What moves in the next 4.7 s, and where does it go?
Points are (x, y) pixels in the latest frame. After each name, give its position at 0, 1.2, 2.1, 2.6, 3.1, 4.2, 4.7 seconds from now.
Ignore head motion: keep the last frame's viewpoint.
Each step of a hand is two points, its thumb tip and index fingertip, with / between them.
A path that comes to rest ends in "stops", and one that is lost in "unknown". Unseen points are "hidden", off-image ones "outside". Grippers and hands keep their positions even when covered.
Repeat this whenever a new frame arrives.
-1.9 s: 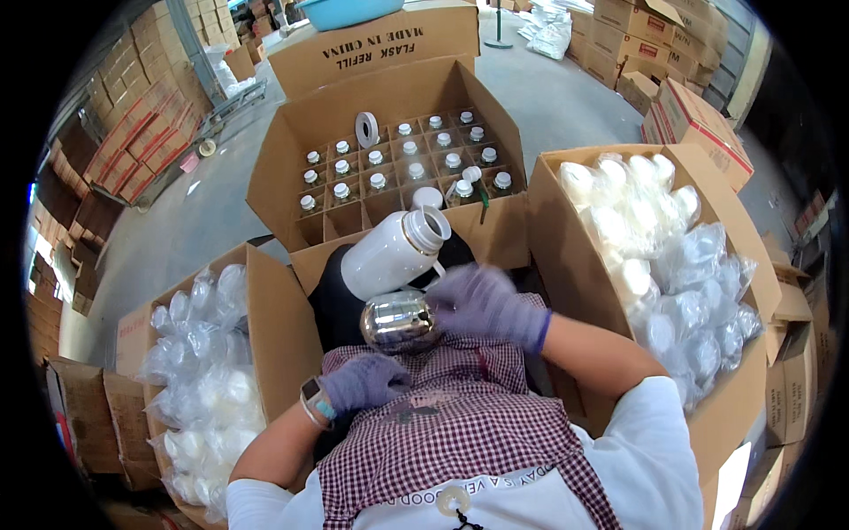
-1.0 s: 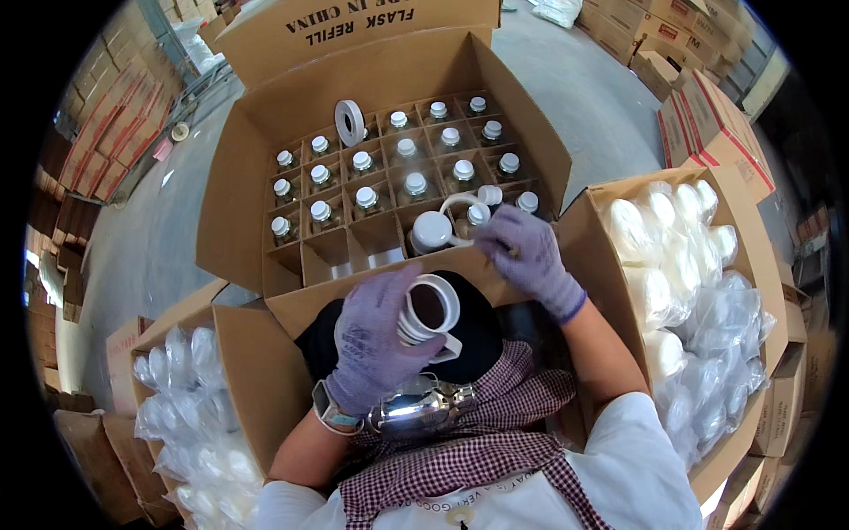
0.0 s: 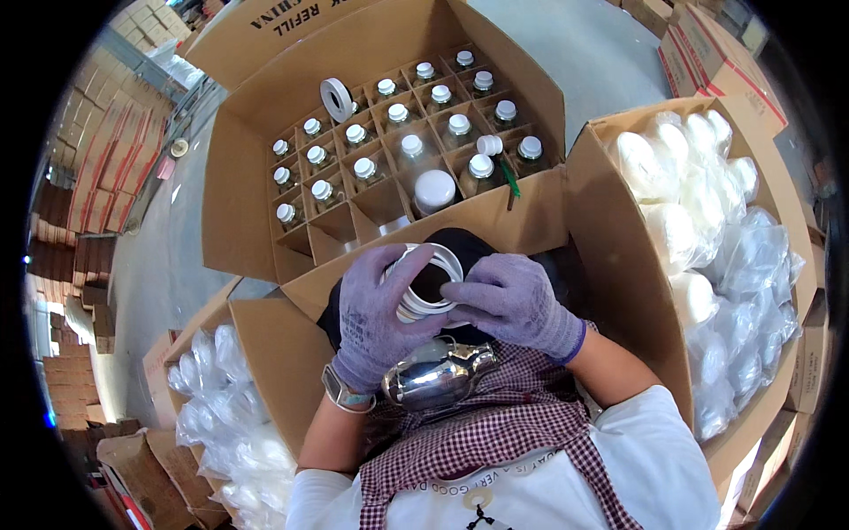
white flask jug with handle: (422, 285) (412, 299) (406, 301) (409, 309) (416, 308) (419, 312) (431, 276)
white gasket ring: (430, 278) (427, 286) (425, 297) (428, 303) (432, 301) (438, 296) hidden
left hand: (444, 310)/(425, 248) (443, 330)/(392, 259) (430, 338)/(413, 306) (432, 343)/(412, 319) (439, 344)/(422, 319) (432, 336)/(410, 281) (393, 393)/(356, 341)
right hand: (455, 319)/(452, 293) (441, 327)/(457, 317) (440, 318)/(453, 300) (437, 313)/(436, 301) (455, 317)/(459, 308) (441, 345)/(431, 291) (493, 312)/(507, 277)

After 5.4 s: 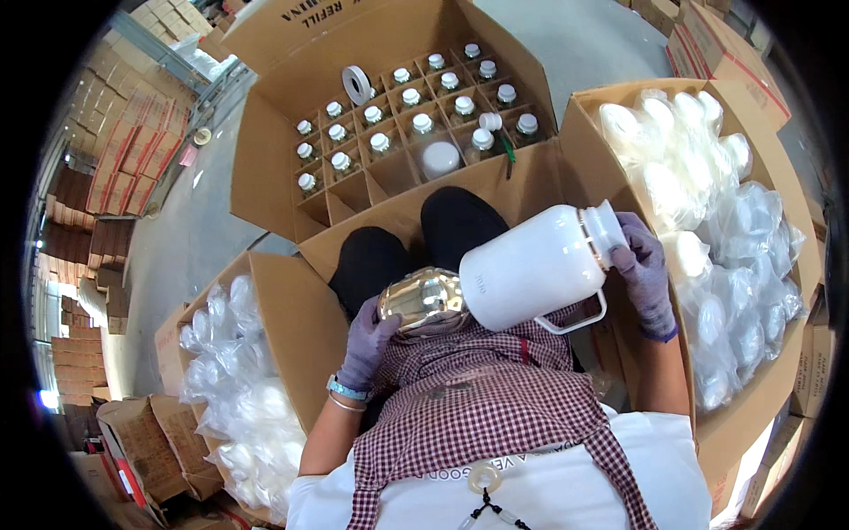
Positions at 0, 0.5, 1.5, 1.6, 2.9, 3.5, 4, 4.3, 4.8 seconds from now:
white flask jug with handle: (537, 269) (375, 318) (395, 352) (396, 352) (368, 284) (343, 276) (337, 269) (332, 263) (313, 236)
silver glass flask liner: (424, 302) (398, 316) (400, 339) (402, 339) (409, 269) (348, 243) hidden hidden hidden
small white stopper: (491, 121) (491, 121) (491, 121) (491, 121) (491, 121) (489, 109) (378, 210) (413, 241) (372, 193)
white cup lid: (440, 159) (440, 159) (440, 159) (440, 159) (440, 159) (440, 159) (440, 159) (440, 159) (407, 144)
left hand: (399, 319)/(391, 297) (405, 334)/(385, 287) (422, 359)/(406, 305) (423, 359)/(406, 304) (355, 324)/(333, 296) (296, 310)/(319, 290) (310, 302)/(313, 287) (311, 299)/(300, 281) (284, 270)/(290, 262)
right hand: (608, 255)/(605, 249) (405, 362)/(402, 298) (414, 400)/(419, 341) (414, 400)/(419, 341) (390, 296)/(381, 215) (495, 119)/(495, 102) (399, 245)/(382, 205) (440, 211)/(427, 194) (418, 164)/(414, 126)

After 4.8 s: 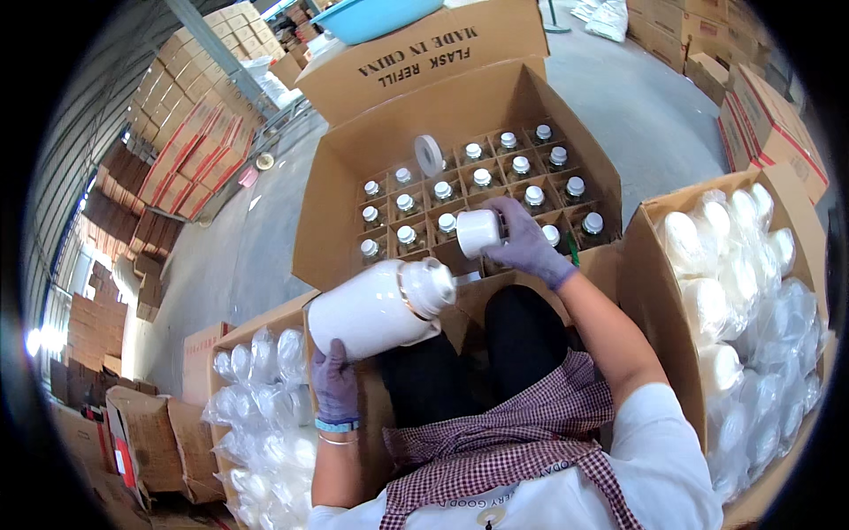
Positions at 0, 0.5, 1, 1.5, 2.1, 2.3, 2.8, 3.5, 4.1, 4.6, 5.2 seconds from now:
white flask jug with handle: (374, 309) (385, 320) (479, 375) (480, 373) (480, 373) (480, 373) (480, 373) (470, 376) (472, 375) (465, 367) (514, 366)
silver glass flask liner: hidden hidden (469, 368) (463, 348) hidden hidden hidden hidden hidden hidden hidden
white cup lid: (478, 232) (474, 321) hidden hidden hidden hidden hidden hidden hidden hidden hidden
white flask base with black center: (427, 155) (427, 155) (427, 155) (407, 183) (434, 278) (414, 314) (433, 307) (450, 334) (452, 321) (440, 328) (511, 335)
left hand: (341, 340)/(347, 330) (351, 355)/(341, 330) (452, 400)/(454, 380) (442, 320)/(399, 267) (465, 320)/(443, 288) (443, 335)/(405, 287) (457, 355)/(427, 301) (453, 369)/(442, 325) (440, 337)/(446, 327) (408, 324)/(400, 317) (498, 400)/(472, 358)
right hand: (487, 255)/(487, 215) (476, 320)/(477, 292) (454, 211)/(457, 205) (421, 185)/(413, 173) (445, 298)/(434, 266) (426, 325)/(429, 282) (423, 306)/(420, 284) (478, 345)/(461, 319) (475, 324)/(465, 323) (467, 372)/(449, 337) (492, 357)/(490, 307)

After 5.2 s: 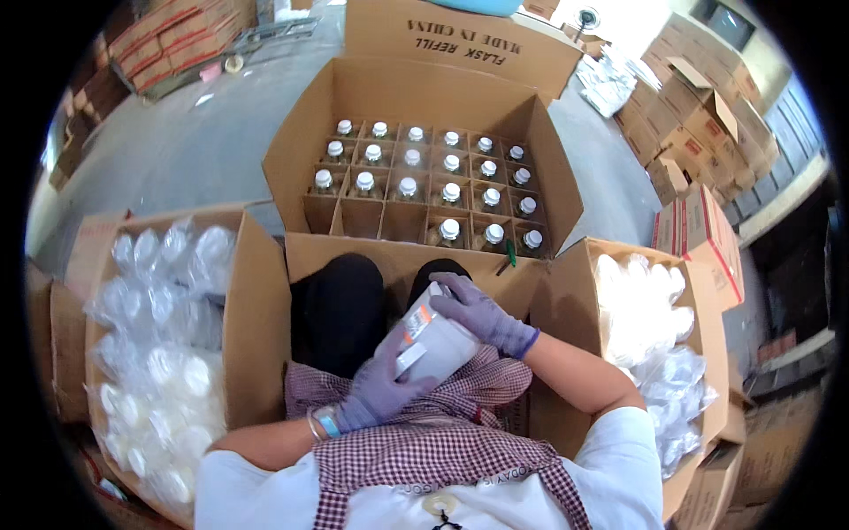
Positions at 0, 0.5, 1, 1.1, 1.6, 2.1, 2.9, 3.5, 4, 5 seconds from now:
white flask jug with handle: (431, 338) (418, 346) (409, 372) (423, 363) (408, 333) (403, 366) (424, 359) (409, 369) (407, 379) (409, 298)
white flask base with black center: (455, 302) (455, 335) (456, 375) (449, 337) (422, 297) (428, 359) (468, 332) (441, 365) (436, 377) (458, 269)
green-handled tool: (509, 254) (509, 254) (509, 254) (509, 254) (505, 257) (533, 280) (484, 299) (503, 391) (500, 411) (541, 219)
left hand: (421, 363)/(400, 316) (404, 375)/(398, 317) (390, 368)/(406, 317) (408, 367)/(405, 320) (381, 358)/(367, 304) (363, 361)/(388, 333) (426, 409)/(409, 340) (370, 368)/(400, 328) (366, 367)/(404, 329) (412, 307)/(404, 292)
right hand: (433, 317)/(437, 272) (413, 362)/(385, 306) (437, 386)/(396, 325) (437, 362)/(411, 312) (496, 242)/(514, 237) (521, 292)/(518, 284) (472, 319)/(480, 325) (489, 373)/(470, 367) (483, 387)/(473, 386) (530, 224)/(533, 225)

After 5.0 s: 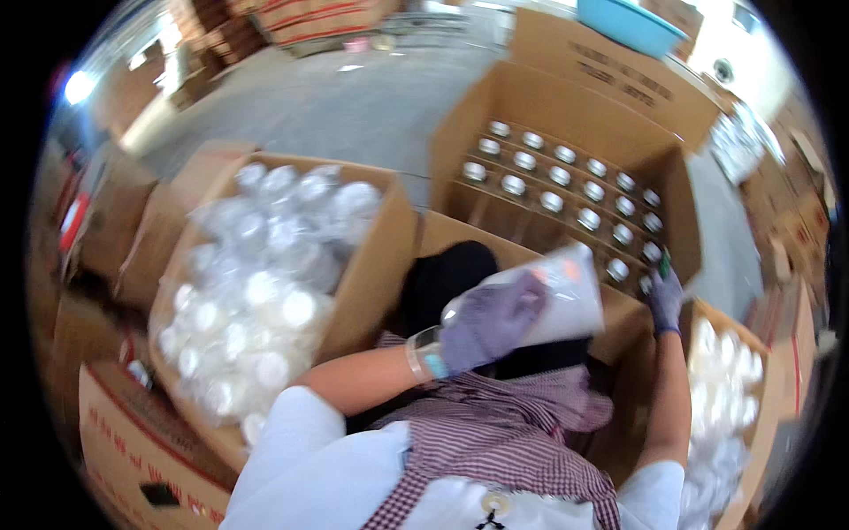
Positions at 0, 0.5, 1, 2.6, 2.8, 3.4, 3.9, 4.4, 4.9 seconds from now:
white flask jug with handle: (537, 302) (515, 335) (515, 335) (515, 335) (515, 335) (508, 323) (318, 228) (327, 280) (325, 259)
white cup lid: hidden (535, 276) (535, 276) (535, 276) (535, 276) (533, 267) (332, 210) (328, 272) (327, 250)
green-handled tool: (663, 265) (635, 300) (630, 295) stops
clear plastic bag: (350, 215) (350, 215) (350, 215) (529, 242) (507, 329) (514, 313) (320, 223) (327, 281) (325, 259)
left hand: (540, 311)/(536, 295) (459, 300)/(461, 278) (322, 240)/(300, 209) (486, 250)/(488, 250) (458, 370)/(460, 360) (484, 298)/(486, 278) (293, 265)/(292, 256) (317, 312)/(322, 305) (295, 247)/(291, 231)
right hand: (652, 267)/(653, 269) (628, 302)/(642, 293) (644, 292)/(667, 276) (548, 298)/(546, 288) (527, 409)/(524, 396) (505, 408)/(488, 395) (479, 371)/(467, 354) (347, 234)/(338, 202) (312, 180)/(320, 192)

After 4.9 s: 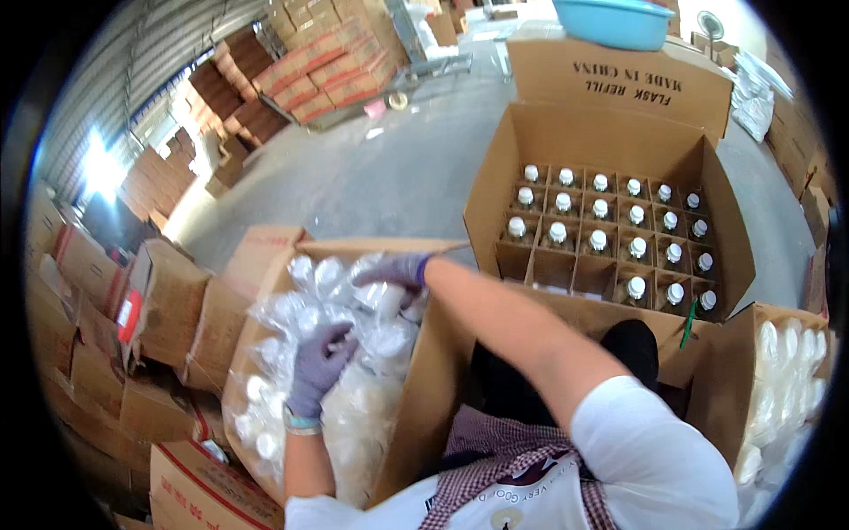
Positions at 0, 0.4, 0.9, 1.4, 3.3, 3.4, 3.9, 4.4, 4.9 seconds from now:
white flask jug with handle: (409, 299) (382, 273) (505, 339) (532, 308) (640, 348) (609, 378) (593, 390) (572, 429) (558, 424)
white cup lid: hidden (407, 248) (624, 379) (678, 297) stops
white flask base with black center: hidden hidden (452, 313) (460, 281) (645, 278) stops
silver glass flask liner with white cap: (516, 229) (516, 229) (516, 229) (516, 229) (558, 369) (548, 396) (526, 410) (602, 430) (592, 428)
left hand: (354, 341)/(346, 325) (265, 321)/(286, 311) (426, 329)/(440, 318) (448, 323)/(446, 290) (555, 350)/(548, 277) (562, 420)/(556, 339) (542, 433)/(534, 376) (552, 410)/(572, 369) (537, 407)/(553, 369)
right hand: (357, 274)/(368, 280) (406, 205)/(393, 243) (625, 380)/(607, 348) (637, 310)/(604, 309) (719, 333)/(711, 318) (681, 335)/(674, 324) (653, 355)/(651, 341) (602, 469)/(655, 391) (587, 462)/(630, 399)

